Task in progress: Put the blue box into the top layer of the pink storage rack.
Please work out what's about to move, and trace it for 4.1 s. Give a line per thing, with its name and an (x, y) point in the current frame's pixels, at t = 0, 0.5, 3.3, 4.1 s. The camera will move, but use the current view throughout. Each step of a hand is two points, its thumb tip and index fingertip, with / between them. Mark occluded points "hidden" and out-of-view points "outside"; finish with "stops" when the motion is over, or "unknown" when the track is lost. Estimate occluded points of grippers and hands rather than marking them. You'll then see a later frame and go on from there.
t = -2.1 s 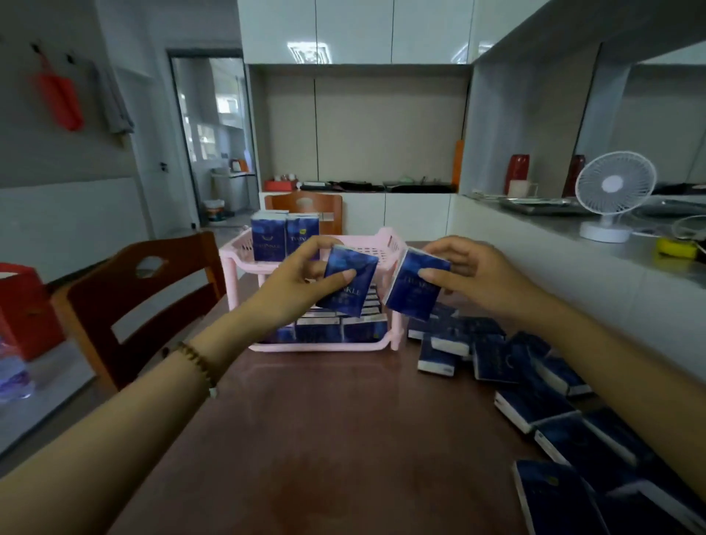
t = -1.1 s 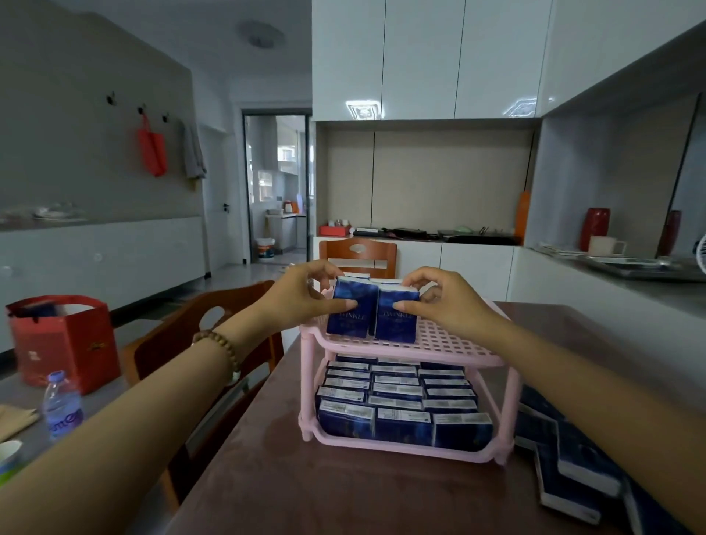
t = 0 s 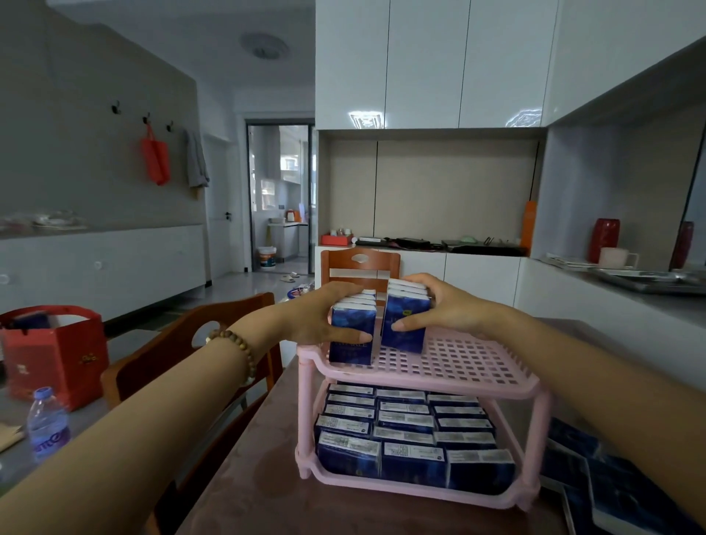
blue tissue pack: (352, 334) (352, 334) (361, 359) (361, 359)
blue tissue pack: (405, 322) (393, 329) (402, 344) (402, 344)
left hand: (365, 333)/(372, 286) (365, 336)/(369, 283) outside outside
right hand: (396, 327)/(394, 285) (385, 332)/(381, 285) outside outside

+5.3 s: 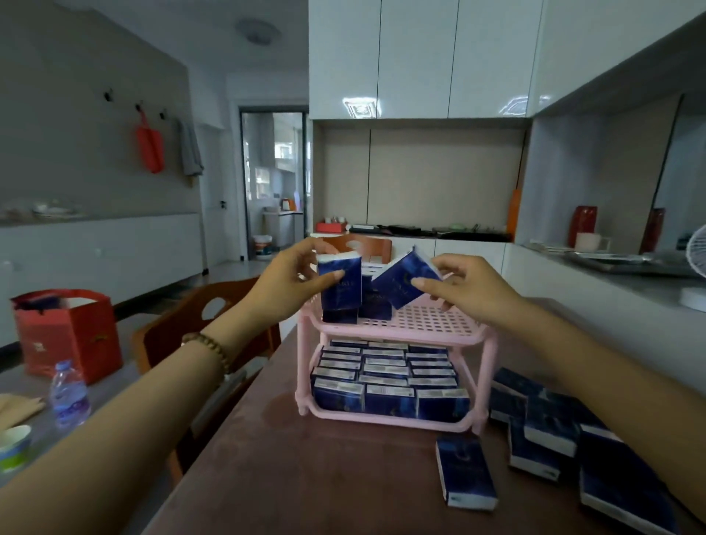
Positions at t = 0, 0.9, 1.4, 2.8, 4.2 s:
blue tissue pack: (340, 281) (338, 300) (338, 300) (340, 319) (340, 319)
blue tissue pack: (406, 278) (377, 300) (377, 301) (377, 309) (377, 309)
blue tissue pack: hidden hidden hidden outside (335, 284)
blue tissue pack: (466, 472) (466, 472) (466, 472) (466, 487) (402, 290)
left hand: (339, 270)/(338, 257) (337, 290)/(336, 274) (337, 289)/(334, 266) outside (336, 273)/(337, 260)
right hand: (414, 279)/(414, 271) (378, 292)/(386, 273) (382, 287)/(391, 266) (463, 472)/(457, 465) (403, 277)/(409, 253)

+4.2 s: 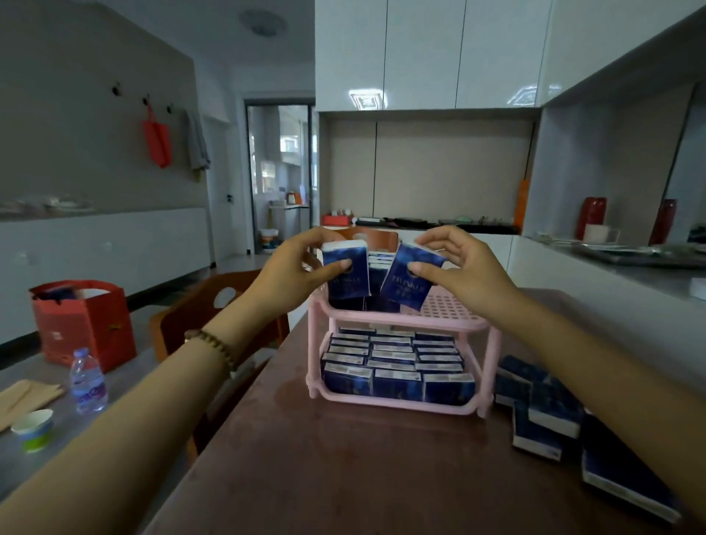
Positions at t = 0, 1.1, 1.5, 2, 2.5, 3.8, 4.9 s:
blue tissue pack: (345, 270) (349, 288) (350, 290) (349, 290) (350, 296) (348, 289) (348, 289)
blue tissue pack: (410, 276) (386, 289) stops
blue tissue pack: (618, 436) (618, 436) (618, 436) (618, 436) (618, 436) (618, 436) (560, 425)
blue tissue pack: (536, 434) (536, 434) (536, 434) (536, 434) (536, 434) (536, 434) (493, 439)
left hand: (346, 259)/(346, 247) (347, 285)/(353, 261) (359, 254)/(349, 244) (359, 227)/(351, 243) (352, 244)/(352, 256) (609, 417)/(603, 370) (527, 488)/(498, 418)
right hand: (411, 263)/(416, 240) (383, 283)/(385, 252) (403, 233)/(401, 249) (395, 232)/(393, 250) (381, 236)/(368, 258) (627, 417)/(607, 387) (564, 436)/(568, 414)

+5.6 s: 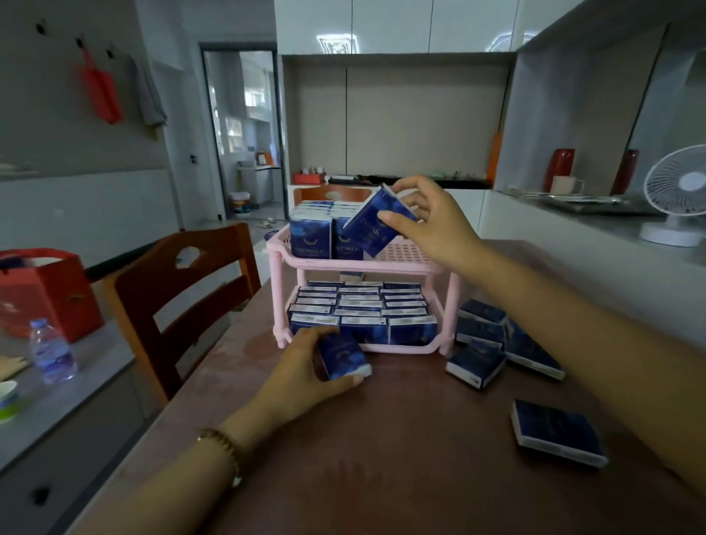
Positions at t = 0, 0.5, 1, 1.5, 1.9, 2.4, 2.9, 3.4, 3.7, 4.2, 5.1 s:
blue tissue pack: (378, 221) (349, 237) stops
blue tissue pack: (344, 355) (343, 357) (348, 360) (412, 384) (452, 424) (421, 414) (441, 410) (441, 288) (418, 195) (388, 210) (378, 223)
blue tissue pack: (557, 432) (557, 432) (557, 432) (557, 432) (558, 433) (522, 400) (498, 414) (494, 290) (464, 195) (420, 211) (407, 223)
left hand: (361, 378)/(339, 325) (358, 377)/(335, 324) (365, 382)/(343, 327) (428, 405)/(410, 349) (468, 413)/(455, 373) (441, 416)/(426, 391) (445, 406)/(435, 378) (451, 285)/(436, 262) (414, 180)/(415, 171) (385, 196)/(387, 194) (380, 211)/(379, 211)
right hand: (381, 211)/(386, 188) (350, 231)/(351, 213) (358, 234)/(360, 209) (508, 378)/(494, 360) (572, 456)/(543, 414) (518, 417)/(521, 384) (487, 412)/(481, 382) (461, 276)/(453, 266) (438, 178)/(431, 175) (403, 197)/(401, 198) (400, 221)/(395, 206)

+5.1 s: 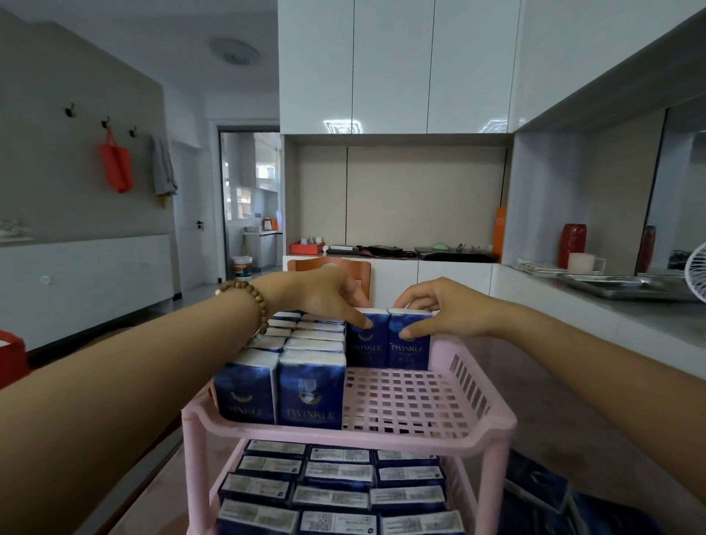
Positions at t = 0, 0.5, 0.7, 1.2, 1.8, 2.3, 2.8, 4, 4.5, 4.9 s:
blue tissue pack: (409, 339) (411, 340) (412, 341) (420, 352) stops
blue tissue pack: outside outside outside outside outside outside outside (408, 333) (392, 337) (374, 338)
blue tissue pack: outside outside outside outside outside outside outside (486, 346) (444, 342) (423, 343)
blue tissue pack: outside outside outside outside (613, 532) outside outside stops
left hand: (371, 322)/(370, 319) (377, 318)/(376, 305) (380, 321)/(381, 306) (459, 347)/(455, 291) outside outside outside (409, 300)/(410, 287) (391, 311)/(391, 306) (376, 318)/(376, 311)
right hand: (399, 336)/(392, 313) (400, 334)/(393, 308) (402, 334)/(394, 306) (510, 360)/(479, 319) outside/(582, 515) outside outside (466, 319)/(461, 294) (436, 324)/(437, 303) (416, 327)/(414, 308)

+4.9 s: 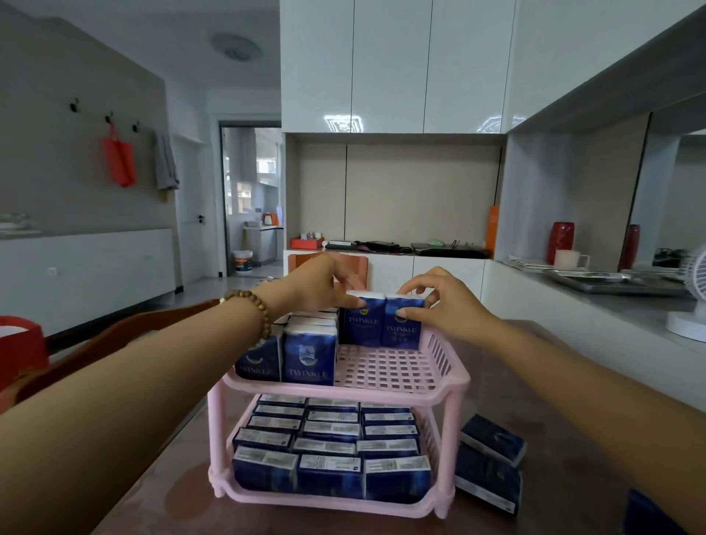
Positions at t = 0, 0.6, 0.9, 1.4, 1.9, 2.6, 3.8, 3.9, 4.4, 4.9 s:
blue tissue pack: (363, 319) (358, 326) (358, 326) (356, 338) (356, 338) (356, 338) (356, 338) (356, 338) (356, 338) hidden
blue tissue pack: outside outside outside outside outside outside (485, 423) (447, 391) (371, 305) (360, 326)
blue tissue pack: outside outside outside outside outside outside (586, 448) (534, 409) (422, 319) (401, 332)
left hand: (364, 302)/(365, 296) (365, 308)/(367, 291) (368, 310)/(371, 296) (381, 306)/(383, 278) (557, 481)/(543, 399) outside (498, 408)/(487, 386) (451, 369)/(452, 352) (368, 290)/(368, 275) (361, 308)/(354, 299)
right hand: (399, 309)/(397, 294) (394, 321)/(390, 292) (392, 323)/(389, 292) (407, 316)/(405, 282) (600, 497)/(564, 428) outside/(644, 513) (596, 435)/(574, 381) (536, 388)/(532, 352) (421, 305)/(422, 283) (403, 324)/(406, 306)

